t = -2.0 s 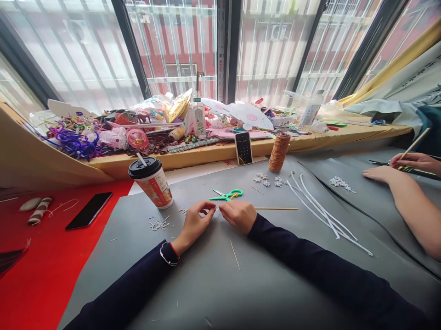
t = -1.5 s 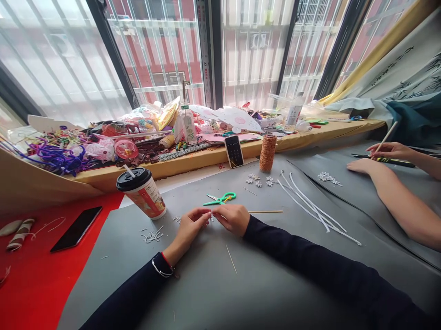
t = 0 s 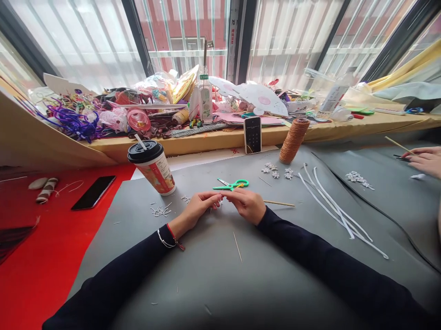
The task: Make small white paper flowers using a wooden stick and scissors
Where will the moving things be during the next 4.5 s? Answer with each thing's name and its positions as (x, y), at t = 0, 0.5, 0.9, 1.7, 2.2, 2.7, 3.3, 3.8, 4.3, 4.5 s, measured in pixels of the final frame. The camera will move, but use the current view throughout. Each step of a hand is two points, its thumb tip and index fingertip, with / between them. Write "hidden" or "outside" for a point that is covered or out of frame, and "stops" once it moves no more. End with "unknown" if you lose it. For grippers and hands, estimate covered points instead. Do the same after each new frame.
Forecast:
long wooden stick: (259, 201) (249, 204) (250, 202) (251, 203) (251, 203) (252, 204) (246, 194) (252, 199) stops
small white paper strip: (223, 201) (212, 196) (212, 197) (214, 198) (214, 198) (214, 197) (208, 199) (214, 198) stops
left hand: (221, 198)/(225, 198) (215, 191)/(214, 196) (216, 190)/(214, 194) (216, 191)/(215, 195) (216, 191)/(216, 195) (215, 190)/(215, 194) (209, 187)/(209, 188) (215, 193)/(218, 194) (214, 192)/(216, 199) (213, 190)/(215, 198)
right hand: (230, 199)/(220, 194) (253, 146)/(254, 137) (252, 146)/(252, 137) (260, 149)/(254, 145) (259, 149)/(251, 137) (257, 140)/(249, 141) (225, 193)/(219, 191) (224, 197)/(213, 190) stops

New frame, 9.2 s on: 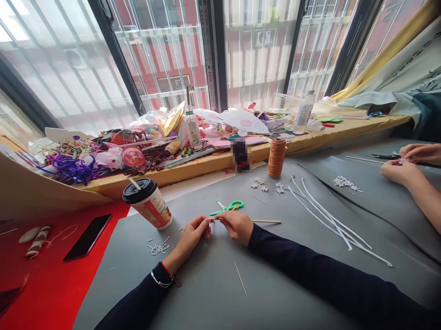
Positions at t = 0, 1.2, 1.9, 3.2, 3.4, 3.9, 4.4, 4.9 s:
right hand: (222, 221)/(215, 218) (225, 221)/(211, 220) (220, 223)/(219, 221) (221, 226)/(218, 224) (221, 226)/(218, 224) (222, 222)/(220, 221) (223, 223)/(224, 223) (228, 217)/(227, 219)

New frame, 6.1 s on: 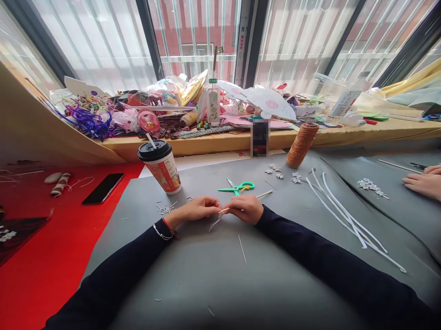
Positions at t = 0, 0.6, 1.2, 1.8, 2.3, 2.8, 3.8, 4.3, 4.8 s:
long wooden stick: (247, 201) (247, 202) (248, 200) (248, 200) (251, 199) (258, 202) (262, 207) (260, 209) (254, 210)
small white paper strip: (217, 219) (218, 217) (219, 216) (220, 211) (228, 209) (233, 215) (232, 213) (228, 209) (224, 208)
left hand: (222, 210)/(220, 215) (222, 208)/(223, 209) (222, 206)/(226, 208) (219, 210)/(225, 206) (227, 214)/(226, 217) (233, 220)/(234, 221) (234, 213)/(234, 214) (229, 207)/(230, 210) (228, 209)/(230, 204)
right hand: (226, 211)/(223, 210) (227, 209)/(225, 207) (228, 208)/(227, 207) (229, 210)/(226, 203) (227, 212)/(228, 207) (233, 213)/(239, 214) (234, 211)/(235, 208) (239, 209)/(237, 208) (231, 216)/(230, 204)

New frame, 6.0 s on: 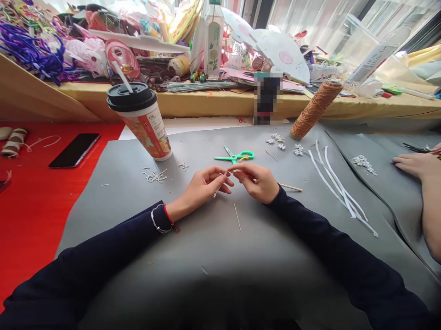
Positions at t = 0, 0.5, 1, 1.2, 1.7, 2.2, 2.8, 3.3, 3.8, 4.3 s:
long wooden stick: (269, 182) (269, 182) (269, 182) (269, 182) (269, 182) (285, 181) (292, 174) (288, 164) (275, 161) (274, 163)
small white paper strip: (221, 183) (227, 184) (224, 167) (218, 158) (227, 157) (228, 167) (231, 171) (230, 190) (223, 193) (218, 188)
left hand: (229, 176)/(230, 177) (223, 180)/(229, 173) (226, 173)/(223, 173) (225, 163)/(220, 167) (218, 177)/(228, 176) (221, 178)/(230, 173) (226, 176)/(229, 176) (234, 172)/(232, 179) (230, 178)/(226, 187) (225, 176)/(222, 180)
right hand: (236, 174)/(229, 171) (240, 171)/(232, 170) (233, 176)/(225, 176) (232, 178)/(223, 177) (236, 175)/(226, 174) (235, 176)/(230, 176) (241, 174)/(235, 173) (242, 173)/(237, 174) (234, 177)/(235, 173) (234, 173)/(230, 171)

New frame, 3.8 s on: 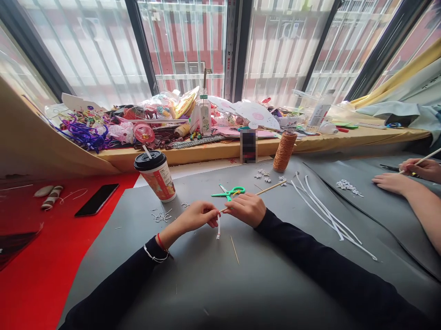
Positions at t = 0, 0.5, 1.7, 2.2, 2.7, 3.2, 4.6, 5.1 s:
long wooden stick: (255, 195) (255, 196) (250, 203) (249, 201) (250, 206) (251, 207) (250, 207) (248, 205)
small white paper strip: (218, 226) (215, 223) (213, 220) (213, 218) (210, 219) (212, 216) stops
left hand: (222, 212)/(220, 220) (219, 211)/(218, 215) (217, 209)/(217, 215) (214, 206)/(216, 215) (215, 208)/(216, 214) (214, 206)/(215, 213) stops

